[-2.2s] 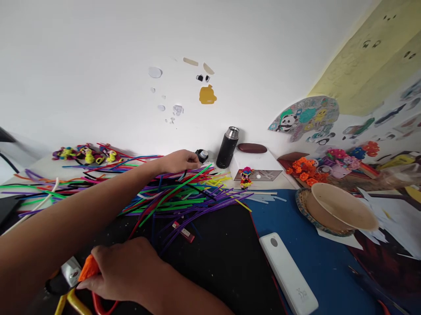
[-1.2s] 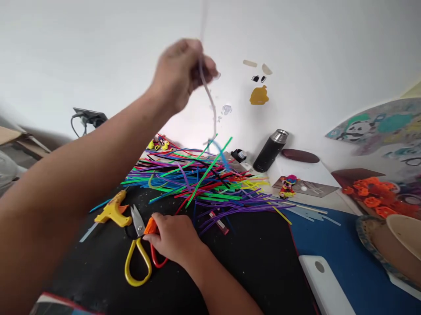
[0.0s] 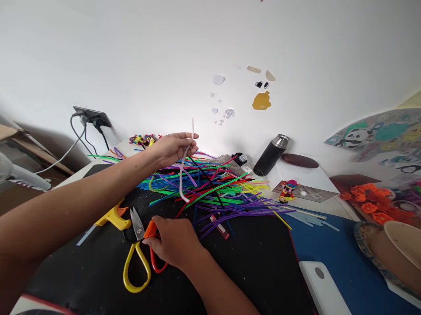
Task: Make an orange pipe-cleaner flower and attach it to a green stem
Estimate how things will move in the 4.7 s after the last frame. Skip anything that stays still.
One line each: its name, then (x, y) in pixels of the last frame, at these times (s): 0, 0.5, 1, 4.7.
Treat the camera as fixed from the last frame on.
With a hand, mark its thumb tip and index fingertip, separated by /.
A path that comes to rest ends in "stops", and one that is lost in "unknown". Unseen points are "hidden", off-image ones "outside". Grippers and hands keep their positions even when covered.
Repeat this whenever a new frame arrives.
pale lilac pipe cleaner: (183, 161) (180, 177) (122, 176) hidden
left hand: (194, 143)/(197, 136) (187, 153)/(185, 152) (133, 146)/(129, 141) (191, 179)/(201, 171)

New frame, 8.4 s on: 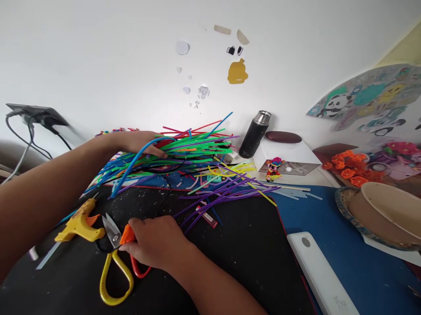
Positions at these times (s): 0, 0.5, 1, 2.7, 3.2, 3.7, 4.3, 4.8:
bunch of multicolored pipe cleaners: (170, 152) (169, 156) (169, 160) (165, 176) stops
blue pipe cleaner: (135, 160) (138, 124) (142, 84) hidden (107, 155) hidden hidden hidden

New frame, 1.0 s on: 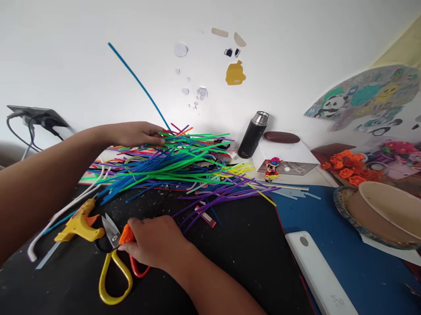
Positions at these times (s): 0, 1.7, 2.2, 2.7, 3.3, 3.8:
bunch of multicolored pipe cleaners: (168, 160) (164, 176) stops
blue pipe cleaner: (141, 86) hidden (107, 156) hidden hidden hidden
left hand: (167, 140)/(171, 142) (149, 147)/(155, 146) (134, 140)/(128, 146) (167, 152)/(169, 148) (184, 202)/(188, 170) (170, 169)/(176, 163)

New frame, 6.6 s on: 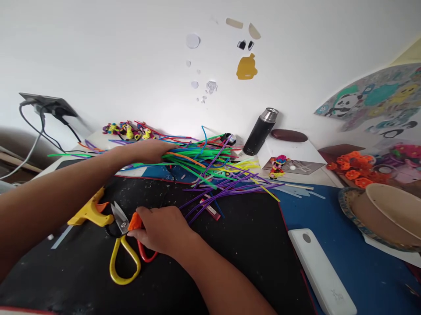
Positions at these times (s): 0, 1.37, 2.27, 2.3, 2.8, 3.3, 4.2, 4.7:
bunch of multicolored pipe cleaners: (179, 157) (174, 156) (174, 173) (173, 173) (170, 168) (174, 170) stops
left hand: (166, 158)/(178, 152) (165, 168)/(178, 151) (178, 193)/(181, 191) (178, 193)/(181, 191) (164, 139)/(169, 133) (167, 150)/(176, 147) (169, 170)/(180, 171) (177, 158)/(189, 149)
right hand: (121, 233)/(141, 217) (122, 234)/(140, 217) (125, 237)/(139, 217) (126, 237)/(139, 217) (128, 238)/(138, 213) (126, 237)/(140, 219) stops

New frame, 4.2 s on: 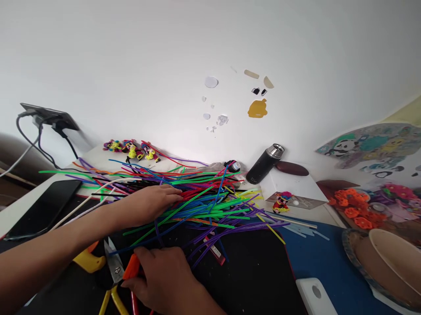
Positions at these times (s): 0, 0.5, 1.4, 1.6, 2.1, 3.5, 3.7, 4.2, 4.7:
pink pipe cleaner: hidden hidden hidden hidden (230, 155) (267, 255) stops
left hand: (175, 202)/(186, 202) (184, 189)/(196, 179) (212, 168)/(215, 168) (216, 173)/(218, 174) (217, 155)/(214, 155) (244, 273)/(248, 253) (203, 215)/(208, 213) (181, 218)/(185, 217) (181, 218)/(182, 219)
right hand: (116, 289)/(138, 262) (117, 288)/(136, 261) (111, 292)/(136, 261) (113, 288)/(135, 262) (114, 288)/(137, 262) (124, 277)/(126, 253) (121, 285)/(136, 255) (119, 285)/(141, 263) (127, 284)/(141, 264)

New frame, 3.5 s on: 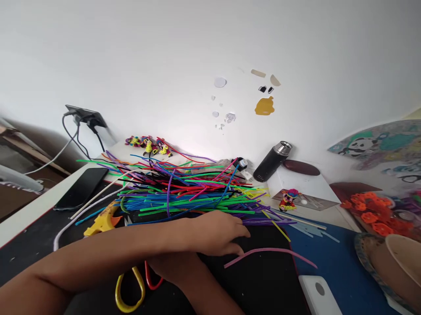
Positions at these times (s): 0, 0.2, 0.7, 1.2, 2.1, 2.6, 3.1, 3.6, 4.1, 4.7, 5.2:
left hand: (243, 258)/(249, 241) (207, 203)/(212, 202) (188, 206)/(192, 206) (188, 206)/(189, 207) (189, 167)/(188, 169) (186, 153)/(188, 145) (192, 202)/(196, 196) (189, 203)/(193, 201) (196, 183)/(198, 184) (198, 174)/(204, 174) (199, 168)/(198, 170)
right hand: (139, 249)/(140, 231) (136, 256)/(148, 234) (134, 255)/(152, 241) (140, 256)/(152, 242) (135, 256)/(148, 231) (135, 255)/(150, 237) (134, 255)/(149, 237) (134, 254)/(151, 241) (133, 255)/(150, 237) stops

